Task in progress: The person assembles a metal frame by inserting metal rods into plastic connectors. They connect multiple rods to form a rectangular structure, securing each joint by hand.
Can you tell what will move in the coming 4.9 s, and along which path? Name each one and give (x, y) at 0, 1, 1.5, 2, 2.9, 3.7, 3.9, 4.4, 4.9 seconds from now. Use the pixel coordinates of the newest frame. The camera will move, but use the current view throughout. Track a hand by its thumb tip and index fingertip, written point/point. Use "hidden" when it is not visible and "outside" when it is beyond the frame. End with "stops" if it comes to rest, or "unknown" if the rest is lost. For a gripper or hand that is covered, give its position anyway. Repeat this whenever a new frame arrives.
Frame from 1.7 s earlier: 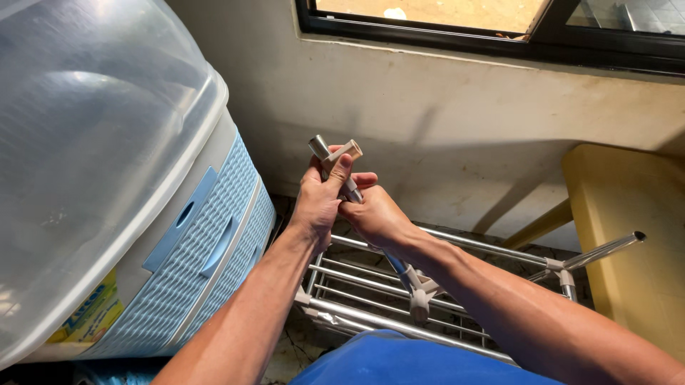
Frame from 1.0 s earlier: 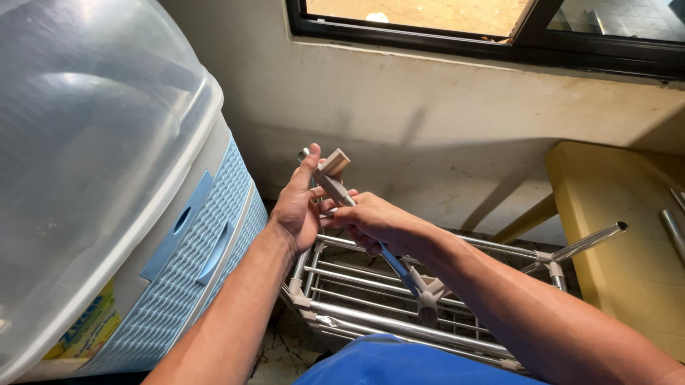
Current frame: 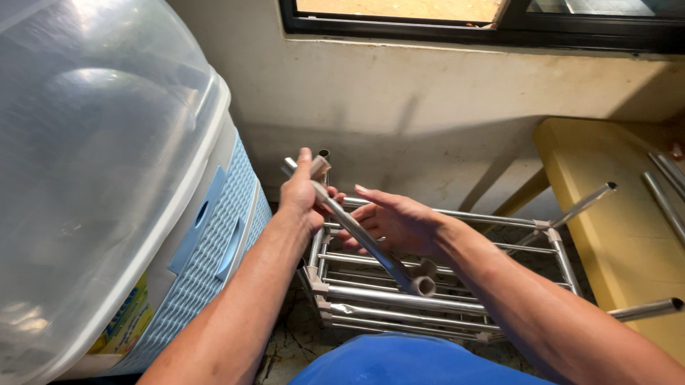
short metal tube with plastic connectors: (351, 227) (373, 242) (425, 263) (459, 270) (475, 251) (467, 239) (460, 229) (463, 236) (480, 228)
left hand: (302, 150)/(323, 172) (335, 159)/(349, 183) (399, 179)/(403, 192) (451, 188)/(448, 202) (459, 195)/(459, 211) (438, 183)/(442, 196) (417, 179)/(426, 190) (408, 191)/(425, 203) (456, 199)/(463, 203)
right hand: (362, 188)/(344, 226) (381, 272)/(392, 288) (428, 245)/(410, 266) (458, 246)/(454, 276) (492, 212)/(454, 245) (523, 254)/(479, 258) (549, 263)/(508, 262) (586, 258)/(535, 266) (570, 251)/(531, 265)

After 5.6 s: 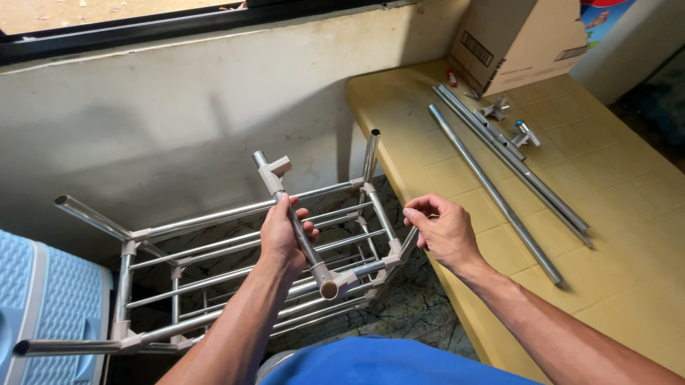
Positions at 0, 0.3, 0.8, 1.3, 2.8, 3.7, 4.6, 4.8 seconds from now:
short metal tube with plastic connectors: (291, 219) (306, 221) (299, 204) (294, 197) (357, 167) (354, 170) (341, 178) (337, 180)
long thin metal rod: (506, 164) (506, 164) (506, 164) (506, 164) (506, 164) (496, 168) (476, 176) (475, 182)
left hand: (281, 196)/(294, 201) (297, 195)/(314, 199) (292, 184)/(304, 186) (295, 180)/(303, 179) (361, 148)/(367, 151) (357, 154)/(363, 157) (342, 160)/(347, 163) (338, 162)/(343, 166)
right hand: (409, 211)/(407, 212) (415, 217)/(414, 224) (405, 204)/(406, 206) (399, 199)/(399, 202) (463, 182)/(469, 175) (491, 178)/(501, 170) (471, 180)/(484, 177) (466, 194)/(477, 181)

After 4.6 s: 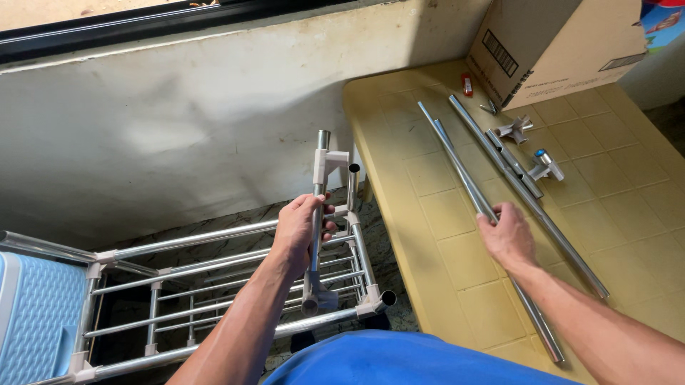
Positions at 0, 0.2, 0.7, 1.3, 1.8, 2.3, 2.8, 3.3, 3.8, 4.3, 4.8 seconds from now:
short metal tube with plastic connectors: (318, 218) (313, 221) (297, 231) (290, 231) (286, 234) (299, 229) (306, 223) (289, 221) (274, 231) (247, 251) (217, 267)
long thick metal tube: (491, 225) (491, 225) (491, 225) (491, 225) (491, 225) (494, 222) (502, 224) (512, 218) (466, 227) (412, 251) (390, 264)
long thin metal rod: (485, 217) (484, 224) (485, 233) (484, 240) (483, 241) (475, 231) stops
left hand: (320, 198)/(328, 200) (315, 200)/(322, 203) (298, 208)/(305, 210) (287, 208)/(298, 208) (281, 204)/(294, 211) (297, 201)/(305, 207) (306, 195)/(314, 201) (280, 188)/(290, 188) (260, 190)/(276, 197) (217, 206)/(244, 209) (180, 209)/(214, 207)
right hand: (480, 217)/(497, 214) (473, 233)/(488, 217) (473, 227)/(485, 223) (478, 243)/(485, 228) (477, 240)/(482, 230) (473, 232)/(485, 219) (491, 221)/(499, 201) (492, 206)/(508, 193) (445, 197)/(440, 203) (389, 220)/(390, 229) (362, 228)/(360, 218)

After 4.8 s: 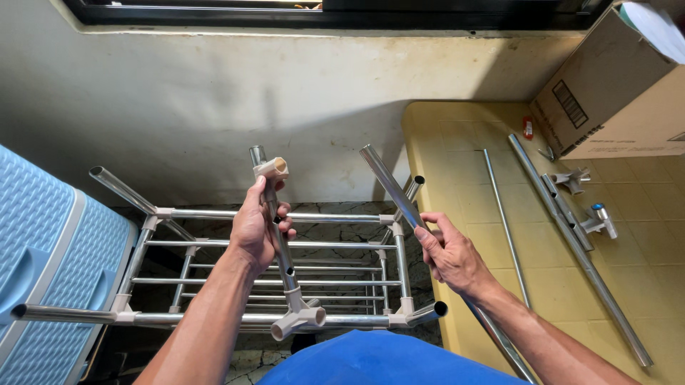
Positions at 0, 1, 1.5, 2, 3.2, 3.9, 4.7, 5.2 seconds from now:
short metal tube with plastic connectors: (277, 237) (248, 249) (221, 264) (190, 277) (168, 274) (191, 279) (267, 298) (279, 324)
long thick metal tube: (449, 267) (426, 266) (392, 266) (366, 273) (394, 237) (408, 244) (494, 268) (504, 253)
left hand: (259, 177)/(284, 183) (226, 180)/(251, 193) (201, 189)/(231, 206) (178, 198)/(203, 223) (196, 192)/(213, 190) (222, 208)/(225, 195) (294, 220)/(290, 206) (306, 241)/(296, 223)
right hand: (418, 231)/(415, 222) (374, 232)/(374, 238) (327, 239)/(336, 246) (294, 247)/(305, 249) (302, 234)/(310, 219) (318, 237)/(328, 232) (394, 257)/(390, 243) (414, 266)/(407, 252)

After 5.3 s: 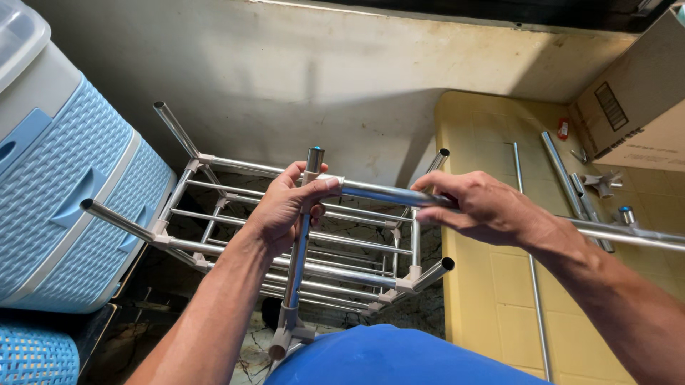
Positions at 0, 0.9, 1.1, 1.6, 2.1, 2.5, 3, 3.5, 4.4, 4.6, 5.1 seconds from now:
short metal tube with plastic connectors: (300, 248) (304, 254) (305, 256) (302, 259) (300, 262) (301, 259) (304, 261) (302, 249) (305, 250) stops
long thick metal tube: (508, 216) (517, 219) (518, 216) (521, 217) (519, 215) (521, 211) (524, 196) (521, 190) (524, 195) stops
left hand: (332, 181)/(324, 168) (334, 183)/(327, 171) (337, 184)/(329, 173) (331, 184)/(325, 174) (330, 186)/(325, 176) (326, 182)/(322, 172) (330, 178)/(325, 170) (326, 167)/(319, 159) (331, 171)/(325, 161) stops
right hand: (424, 216)/(416, 204) (421, 215)/(415, 207) (416, 215)/(416, 203) (412, 215)/(410, 207) (410, 213)/(402, 205) (409, 214)/(406, 201) (407, 205)/(409, 199) (404, 195)/(399, 185) (403, 194)/(400, 188) (400, 202)/(397, 194) (402, 205)/(406, 182)

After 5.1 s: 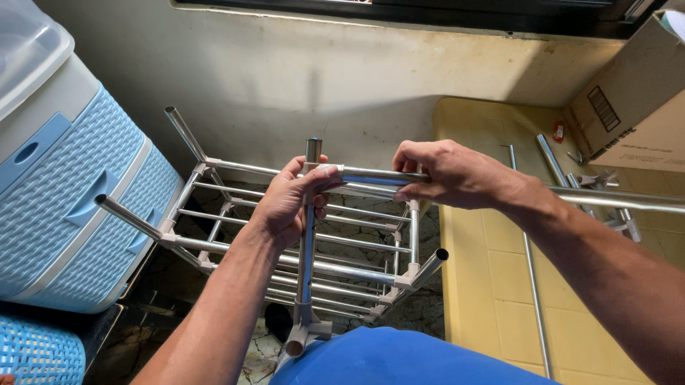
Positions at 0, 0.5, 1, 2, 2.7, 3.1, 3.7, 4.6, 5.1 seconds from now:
long thick metal tube: (511, 190) (510, 187) (509, 176) (508, 190) (510, 181) (511, 187) (509, 177) (506, 182) (506, 183)

